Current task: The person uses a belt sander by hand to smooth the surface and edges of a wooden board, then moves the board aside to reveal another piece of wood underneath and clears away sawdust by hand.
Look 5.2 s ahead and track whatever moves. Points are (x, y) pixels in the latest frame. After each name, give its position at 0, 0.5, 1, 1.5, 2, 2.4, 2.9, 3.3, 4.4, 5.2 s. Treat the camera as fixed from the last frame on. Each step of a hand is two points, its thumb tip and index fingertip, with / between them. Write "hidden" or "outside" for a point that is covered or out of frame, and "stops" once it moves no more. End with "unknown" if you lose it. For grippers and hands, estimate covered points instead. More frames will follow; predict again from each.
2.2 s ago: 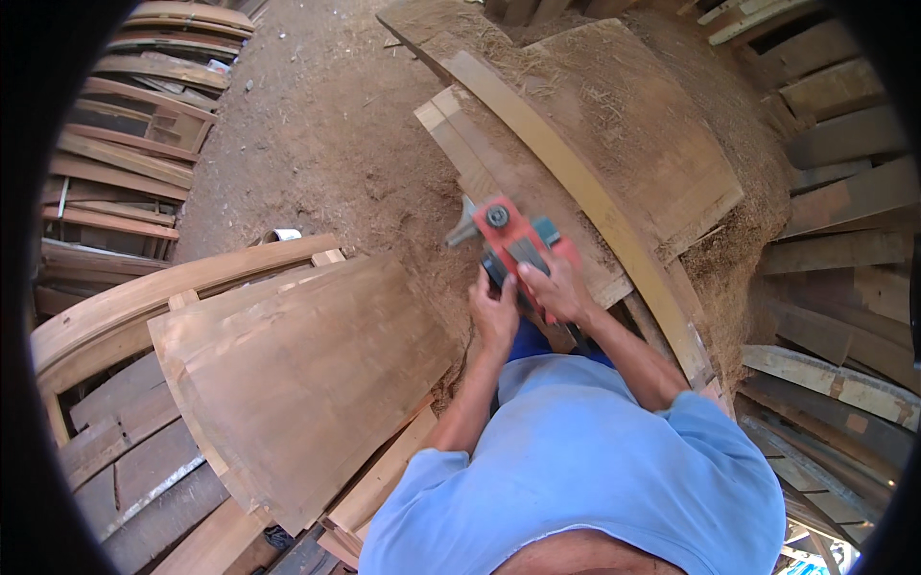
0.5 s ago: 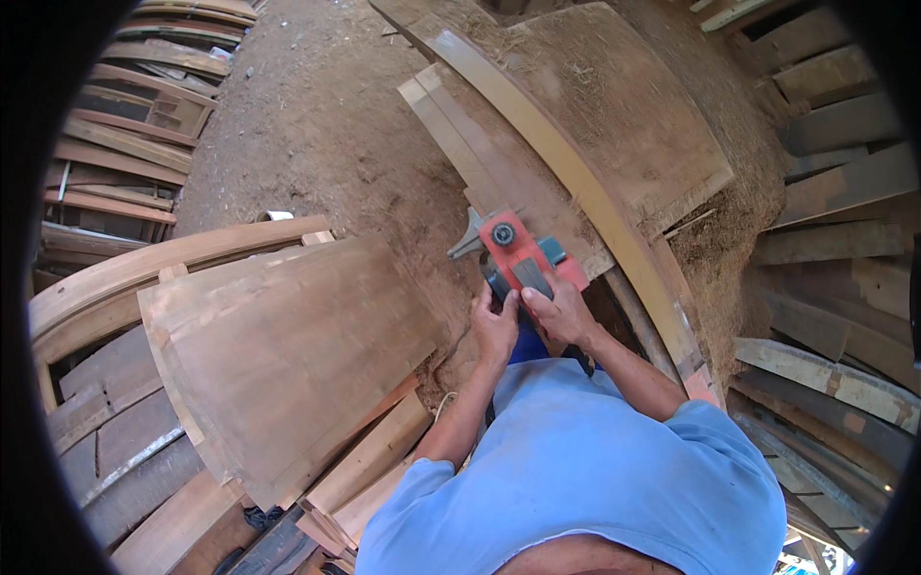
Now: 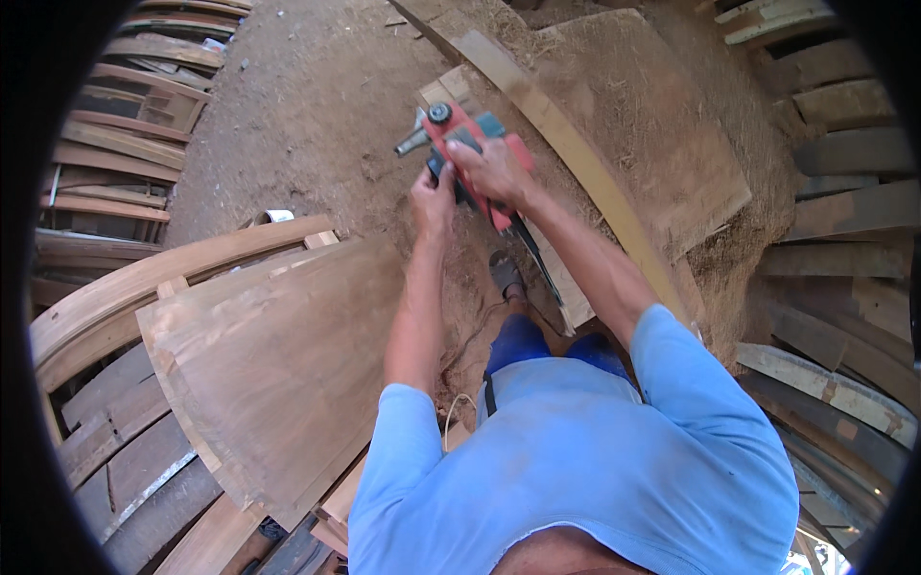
red and teal electric planer (sander): (462, 144) (537, 262) (539, 271) (454, 132) (520, 228) (567, 315) (493, 192) (441, 115) (530, 254) (438, 127)
left hand: (447, 168)/(449, 163) (527, 283)/(519, 270) (527, 290)/(520, 278) (434, 154)/(442, 153) (506, 250)/(504, 241) (555, 336)/(546, 321) (480, 217)/(477, 209) (426, 135)/(427, 131) (519, 276)/(512, 263) (429, 147)/(430, 142)
right hand: (446, 157)/(463, 160) (542, 289)/(544, 282) (542, 299)/(549, 294) (441, 144)/(445, 144) (520, 248)/(527, 250) (571, 351)/(574, 340) (489, 208)/(502, 216) (423, 114)/(437, 127) (531, 279)/(541, 278) (428, 126)/(441, 137)

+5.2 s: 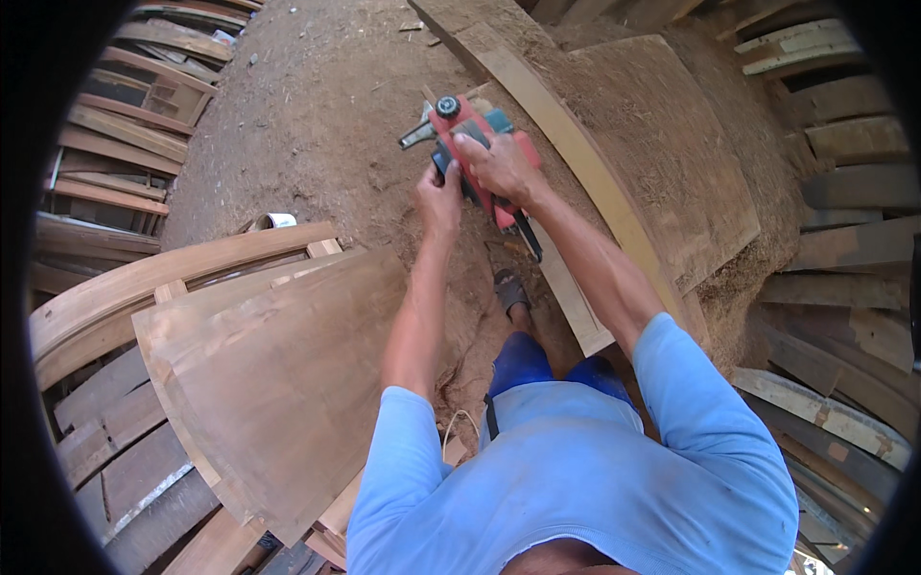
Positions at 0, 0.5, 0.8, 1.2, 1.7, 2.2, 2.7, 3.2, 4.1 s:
red and teal electric planer (sander): (469, 141) (577, 330) (580, 330) (524, 219) (589, 356) (559, 289) (500, 177) (458, 104) (546, 263)
left hand: (457, 161)/(457, 155) (559, 348)/(550, 331) (562, 349)/(555, 332) (496, 237)/(503, 232) (569, 371)/(557, 352) (543, 312)/(529, 296) (489, 205)/(483, 195) (443, 130)/(443, 127) (532, 291)/(518, 275)
right hand: (462, 140)/(472, 152) (584, 364)/(582, 352) (581, 364)/(581, 350) (516, 233)/(525, 235) (592, 390)/(589, 368) (561, 321)/(569, 319) (495, 188)/(509, 200) (444, 115)/(446, 110) (546, 293)/(556, 296)

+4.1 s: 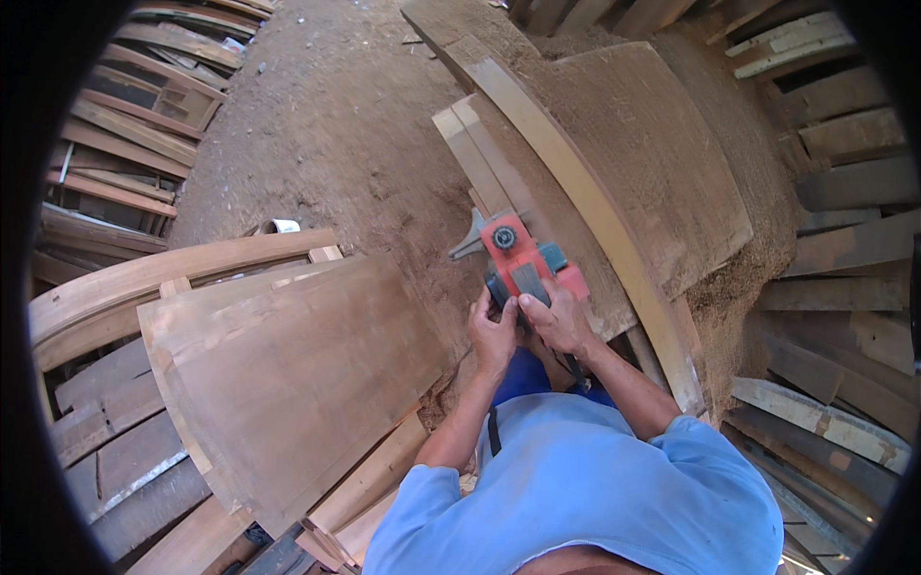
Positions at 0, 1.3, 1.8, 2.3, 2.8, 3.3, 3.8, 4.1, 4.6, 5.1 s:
red and teal electric planer (sander): (524, 270) (494, 335) (553, 398) (509, 345) (510, 326) (571, 369) (533, 268) (523, 266) (568, 354) (512, 247)
left hand: (513, 298)/(500, 283) (503, 255)/(496, 216) (559, 372)/(570, 340) (464, 337)/(456, 324) (497, 348)/(482, 328) (559, 385)/(543, 366) (513, 283)/(514, 278) (506, 276)/(507, 272) (554, 371)/(539, 355) (502, 270)/(490, 258)
right hand: (520, 297)/(533, 301) (466, 360)/(485, 356) (526, 398)/(544, 383) (493, 354)/(511, 322) (508, 359)/(510, 346) (574, 405)/(576, 388) (524, 294)/(535, 284) (521, 283)/(526, 288) (567, 388)/(571, 376) (508, 270)/(522, 272)

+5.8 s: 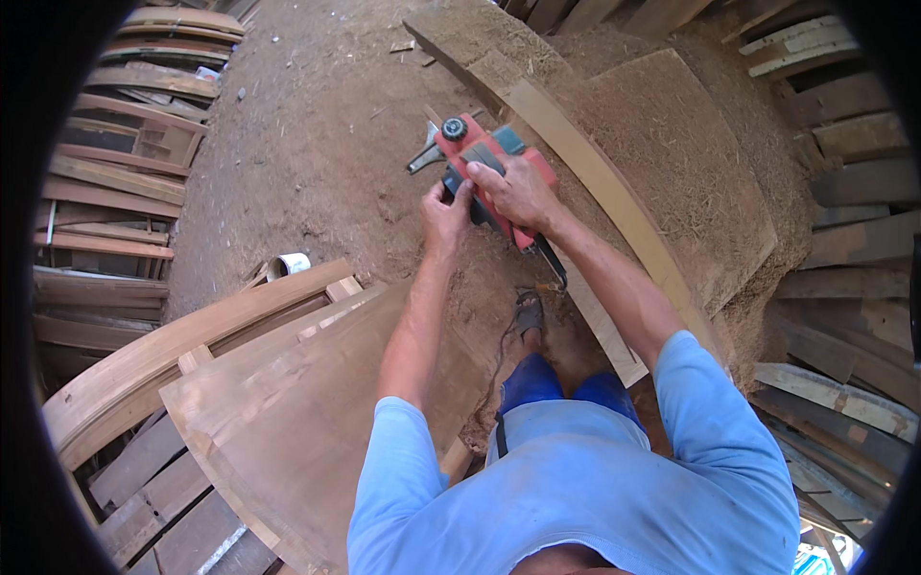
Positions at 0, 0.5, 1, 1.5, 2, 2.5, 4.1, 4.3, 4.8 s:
red and teal electric planer (sander): (481, 160) (486, 257) (587, 386) (626, 444) (605, 432) (571, 421) (581, 421) (584, 417) (600, 410)
left hand: (470, 181)/(467, 183) (485, 286)/(469, 278) (549, 342)/(536, 303) (626, 426)/(652, 406) (701, 332)/(716, 311) (721, 326)/(724, 290) (716, 309)/(717, 279) (707, 336)/(714, 308) (693, 332)/(709, 300)
right hand: (473, 169)/(487, 178) (491, 289)/(493, 278) (570, 403)/(577, 390) (635, 441)/(622, 444) (608, 432)/(601, 429) (576, 418)/(569, 412) (586, 417)/(577, 414) (590, 413)/(586, 412) (601, 403)/(608, 400)

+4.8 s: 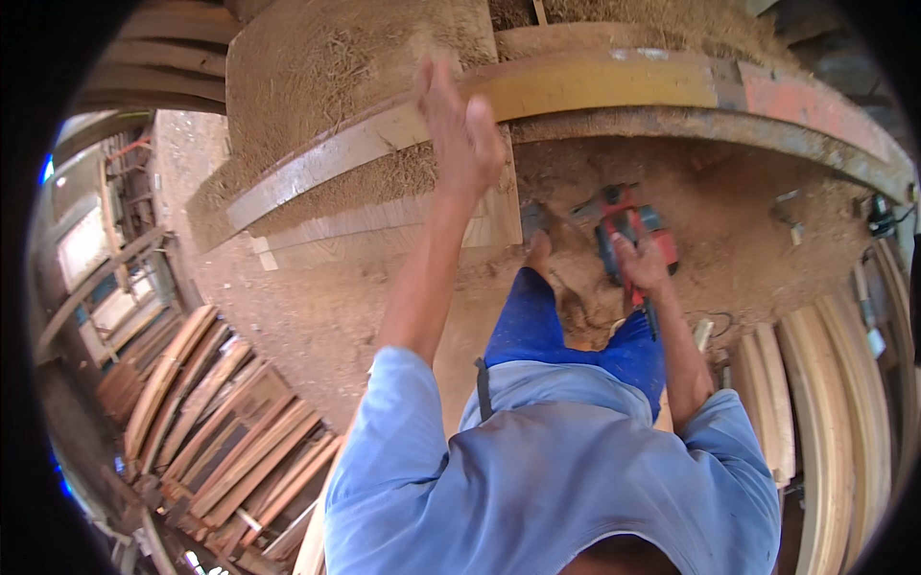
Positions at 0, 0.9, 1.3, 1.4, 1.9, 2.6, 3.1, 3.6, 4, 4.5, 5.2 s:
red and teal electric planer (sander): (629, 240) (495, 311) (521, 260) (546, 249) (508, 244) (407, 249) (334, 260) (275, 276) (266, 297) (429, 287) (665, 210)
left hand: (483, 107)/(443, 65) (514, 330)/(507, 320) (555, 276)/(543, 265) (573, 265)/(558, 258) (533, 260)/(517, 259) (441, 259)/(440, 259) (371, 264)/(380, 264) (307, 272)/(318, 268) (303, 287)/(318, 284) (398, 300)/(407, 295) (368, 247)/(350, 240)
right hand: (615, 237)/(632, 218) (488, 335)/(490, 309) (539, 306)/(551, 273) (563, 300)/(571, 265) (515, 292)/(539, 252) (394, 292)/(425, 257) (321, 293)/(352, 262) (272, 291)/(298, 264) (270, 319)/(291, 292) (423, 323)/(448, 298) (659, 205)/(666, 201)

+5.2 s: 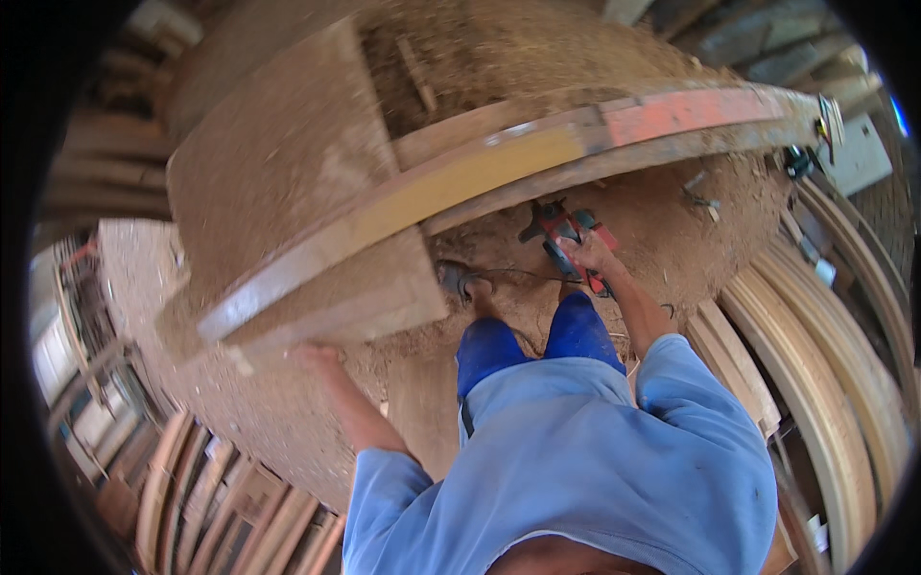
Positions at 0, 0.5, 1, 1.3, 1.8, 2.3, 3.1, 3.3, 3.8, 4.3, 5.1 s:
red and teal electric planer (sander): (573, 244) (611, 235) (604, 227) (599, 222) (609, 196) stops
left hand: (326, 331)/(309, 327) (293, 338)/(299, 328) (296, 337)/(300, 323) (321, 311)/(316, 318) (335, 292)/(343, 299) (370, 285)/(323, 294) (386, 278)/(333, 286) (381, 281)/(327, 290) (380, 282)/(323, 291) (380, 280)/(324, 288) (300, 294)/(274, 300)
right hand: (565, 242)/(573, 236) (626, 205)/(624, 210) (621, 221)/(617, 227) (595, 232)/(595, 238) (543, 231)/(545, 239) (459, 202)/(464, 171) (507, 164)/(518, 112) (503, 165)/(509, 111) (509, 174)/(518, 116) (523, 171)/(521, 132) (460, 271)/(477, 263)

